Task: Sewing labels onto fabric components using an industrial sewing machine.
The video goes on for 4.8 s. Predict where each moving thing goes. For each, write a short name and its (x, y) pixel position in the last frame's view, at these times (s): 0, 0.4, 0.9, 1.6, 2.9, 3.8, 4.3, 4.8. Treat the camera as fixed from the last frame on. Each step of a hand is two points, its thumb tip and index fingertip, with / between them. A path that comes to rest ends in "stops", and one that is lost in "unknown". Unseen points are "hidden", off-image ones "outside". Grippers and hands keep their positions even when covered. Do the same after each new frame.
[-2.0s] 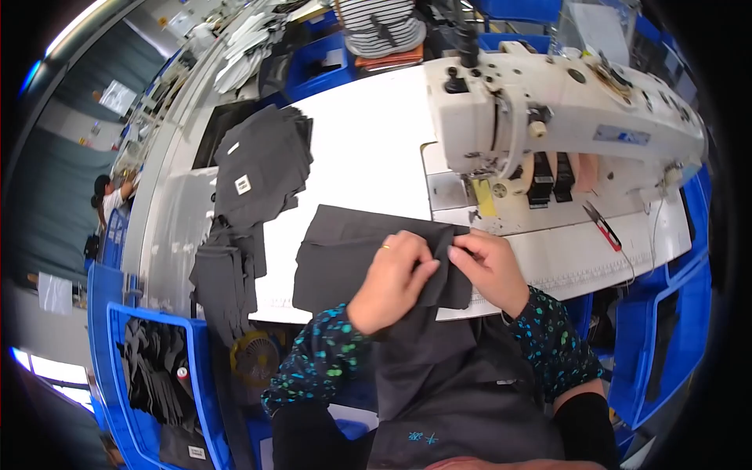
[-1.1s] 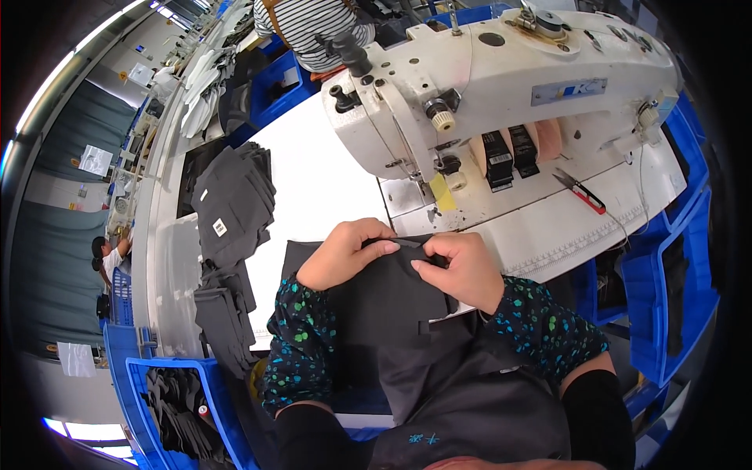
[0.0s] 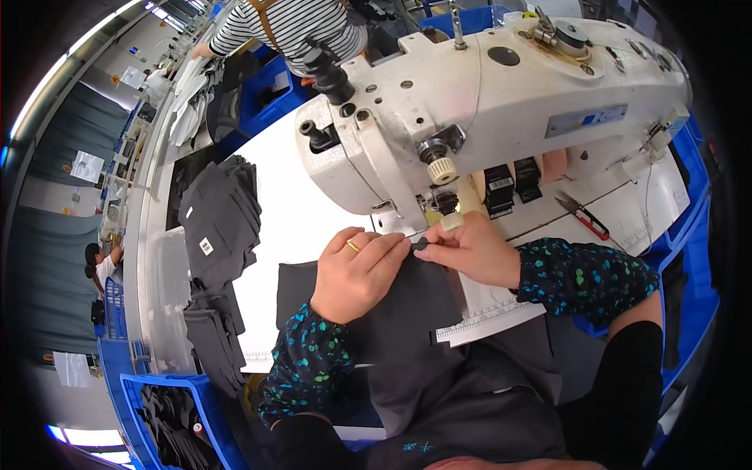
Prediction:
left hand: (396, 253)/(403, 243) (403, 255)/(397, 250) (394, 251)/(389, 252) (409, 266)/(407, 259) (401, 249)/(400, 244) (398, 267)/(402, 268) (407, 278)/(404, 276) (413, 282)/(406, 244)
right hand: (420, 254)/(435, 262) (421, 255)/(436, 263) (421, 260)/(432, 257) (426, 259)/(422, 252) (424, 263)/(433, 258) (423, 272)/(428, 266) (424, 269)/(430, 265) (423, 268)/(438, 263)

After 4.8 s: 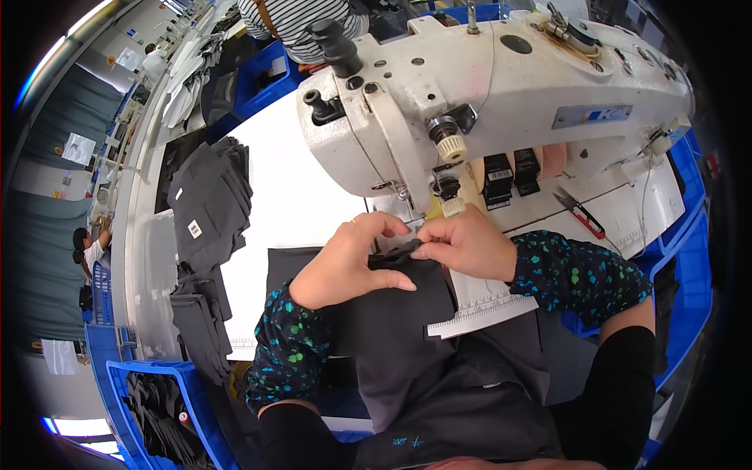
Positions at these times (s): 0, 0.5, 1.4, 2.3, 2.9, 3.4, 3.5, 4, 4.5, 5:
dark gray fabric panel: (370, 305) (368, 301) (358, 298) (369, 288) (375, 290) (375, 288) (375, 288) (375, 288) (365, 277) (364, 278)
left hand: (408, 270)/(402, 231) (404, 249)/(398, 244) (384, 234)/(380, 234) (408, 225)/(405, 223) (406, 223)/(401, 221) (407, 222)/(405, 221) (407, 221)/(403, 221) (407, 218)/(402, 219) (402, 210)/(389, 200) (402, 210)/(393, 201)
right hand: (417, 256)/(432, 252) (416, 252)/(430, 255) (407, 300)/(405, 304) (439, 254)/(435, 246) (438, 251)/(435, 243) (438, 252)/(436, 244) (439, 253)/(435, 244) (442, 254)/(438, 243) (440, 240)/(447, 238) (440, 243)/(446, 240)

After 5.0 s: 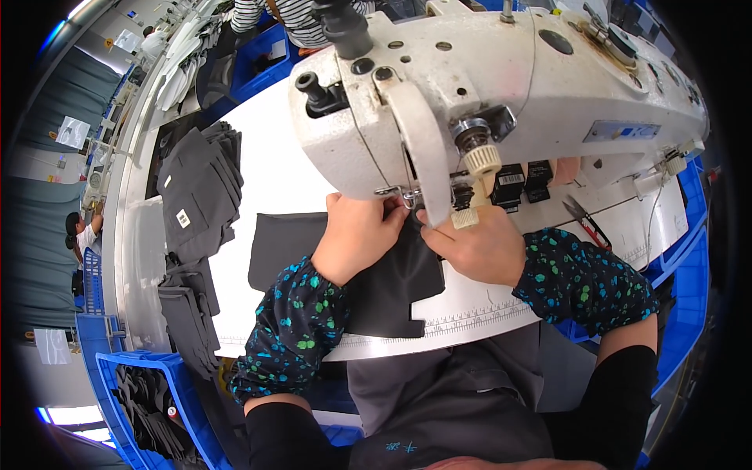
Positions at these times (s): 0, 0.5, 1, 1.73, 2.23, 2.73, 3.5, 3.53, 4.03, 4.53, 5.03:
dark gray fabric panel: (358, 278) (359, 273) (357, 271) (345, 260) (348, 265) (317, 259) (314, 245) (313, 244) (318, 244) (328, 243) (332, 243)
black barcode label: (509, 184) (509, 184) (509, 184) (509, 184) (509, 184) (509, 184) (509, 184) (509, 184) (504, 180) (503, 177) (440, 260)
left hand: (402, 208)/(393, 198) (399, 199)/(394, 187) (396, 197)/(394, 181) (367, 213)/(360, 184) (366, 215)/(347, 191) (400, 255)/(416, 236) (391, 230)/(413, 218) (390, 230)/(412, 218) (415, 239)/(420, 224) (425, 250)/(423, 241) (430, 254)/(437, 265)
right hand: (440, 245)/(447, 243) (439, 233)/(430, 224) (438, 231)/(428, 218) (440, 272)/(430, 260) (441, 278)/(432, 268) (440, 283)/(431, 268) (444, 264)/(439, 252) (453, 258)/(448, 246) (518, 193)/(514, 181) (517, 190)/(514, 180) (444, 295)/(447, 289)

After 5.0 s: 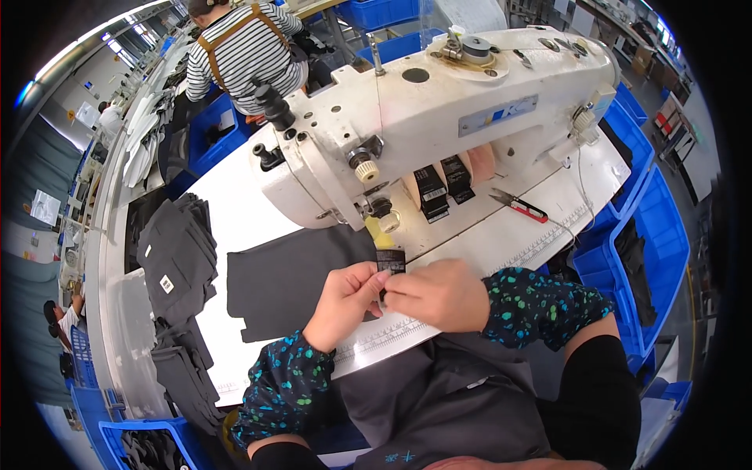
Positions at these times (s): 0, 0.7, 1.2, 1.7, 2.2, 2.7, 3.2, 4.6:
dark gray fabric panel: (300, 280) (300, 280) (300, 280) (300, 280) (277, 284) (282, 283) (283, 284) (304, 280)
black barcode label: (390, 270) (378, 269) (378, 275) (387, 276) (379, 254) (362, 254) (363, 255) (390, 265)
black printed label: (457, 179) (454, 175) (456, 176) (399, 254) (380, 255) (367, 245) (368, 246) (390, 257)
left hand: (383, 271)/(394, 280) (372, 262)/(379, 263) (375, 265)/(380, 268) (381, 274)/(389, 271) (350, 264)/(346, 239) (352, 265)/(348, 255) (351, 265)/(347, 256) (389, 289)/(386, 284)
right hand: (404, 301)/(404, 295) (464, 195)/(458, 185) (467, 187)/(471, 183) (421, 287)/(422, 284) (380, 262)/(384, 246) (389, 254)/(396, 243) (389, 254)/(392, 245) (374, 258)/(373, 251)

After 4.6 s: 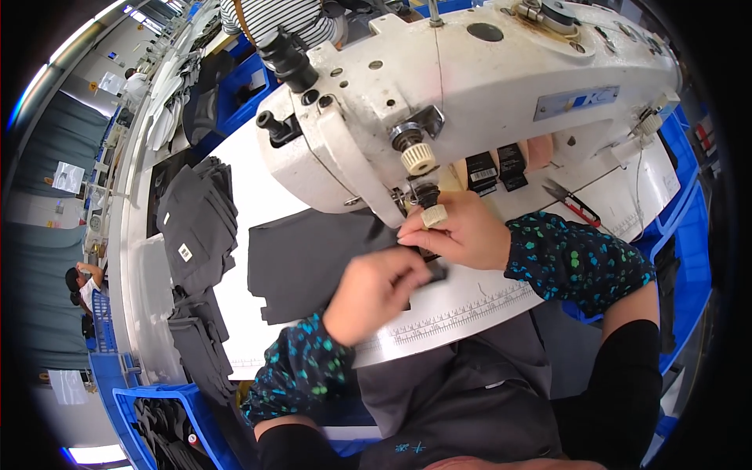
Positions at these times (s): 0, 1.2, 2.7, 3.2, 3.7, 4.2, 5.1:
dark gray fabric panel: (329, 261) (355, 281) (349, 271) (363, 268) (306, 267) (309, 266) (313, 266)
black barcode label: (425, 254) hidden (375, 238) hidden hidden hidden hidden
left hand: (422, 278)/(419, 272) (383, 229)/(374, 224) (362, 218)/(337, 204) (352, 260)/(354, 245) (373, 265)/(392, 232) (377, 262)/(393, 235) (387, 269)/(402, 237)
right hand: (409, 243)/(408, 235) (422, 305)/(419, 271) (425, 250)/(410, 229) (429, 248)/(423, 235) (430, 249)/(431, 242) (425, 251)/(432, 245) (426, 245)/(417, 235)

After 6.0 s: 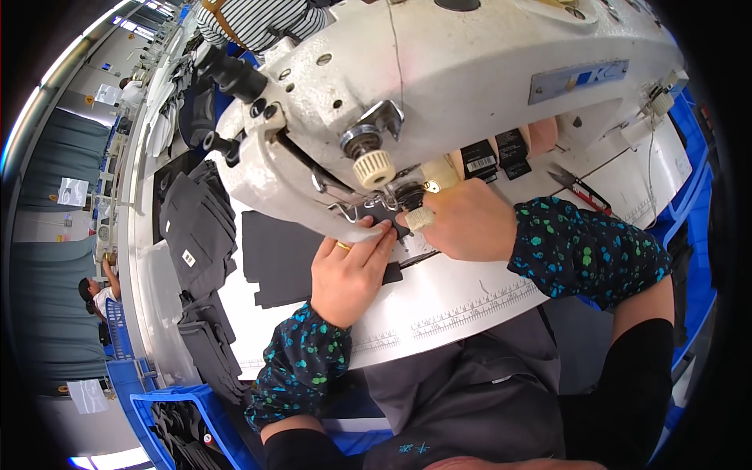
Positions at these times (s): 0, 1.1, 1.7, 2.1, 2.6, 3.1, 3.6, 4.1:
dark gray fabric panel: (305, 256) (290, 240) (302, 248) (353, 315) (356, 310) (364, 313) (376, 313) (376, 312)
left hand: (380, 250)/(391, 230) (361, 228)/(368, 217) (360, 247)/(339, 252) (361, 272)/(340, 245) (384, 248)/(366, 235) (386, 243)/(368, 237) (381, 232)/(366, 226) (376, 231)/(366, 224)
right hand: (428, 232)/(421, 225) (423, 227)/(414, 214) (418, 262)/(411, 251) (417, 265)/(417, 245) (422, 278)/(412, 268) (418, 276)/(417, 267) (427, 284)/(424, 275) (429, 283)/(425, 274)

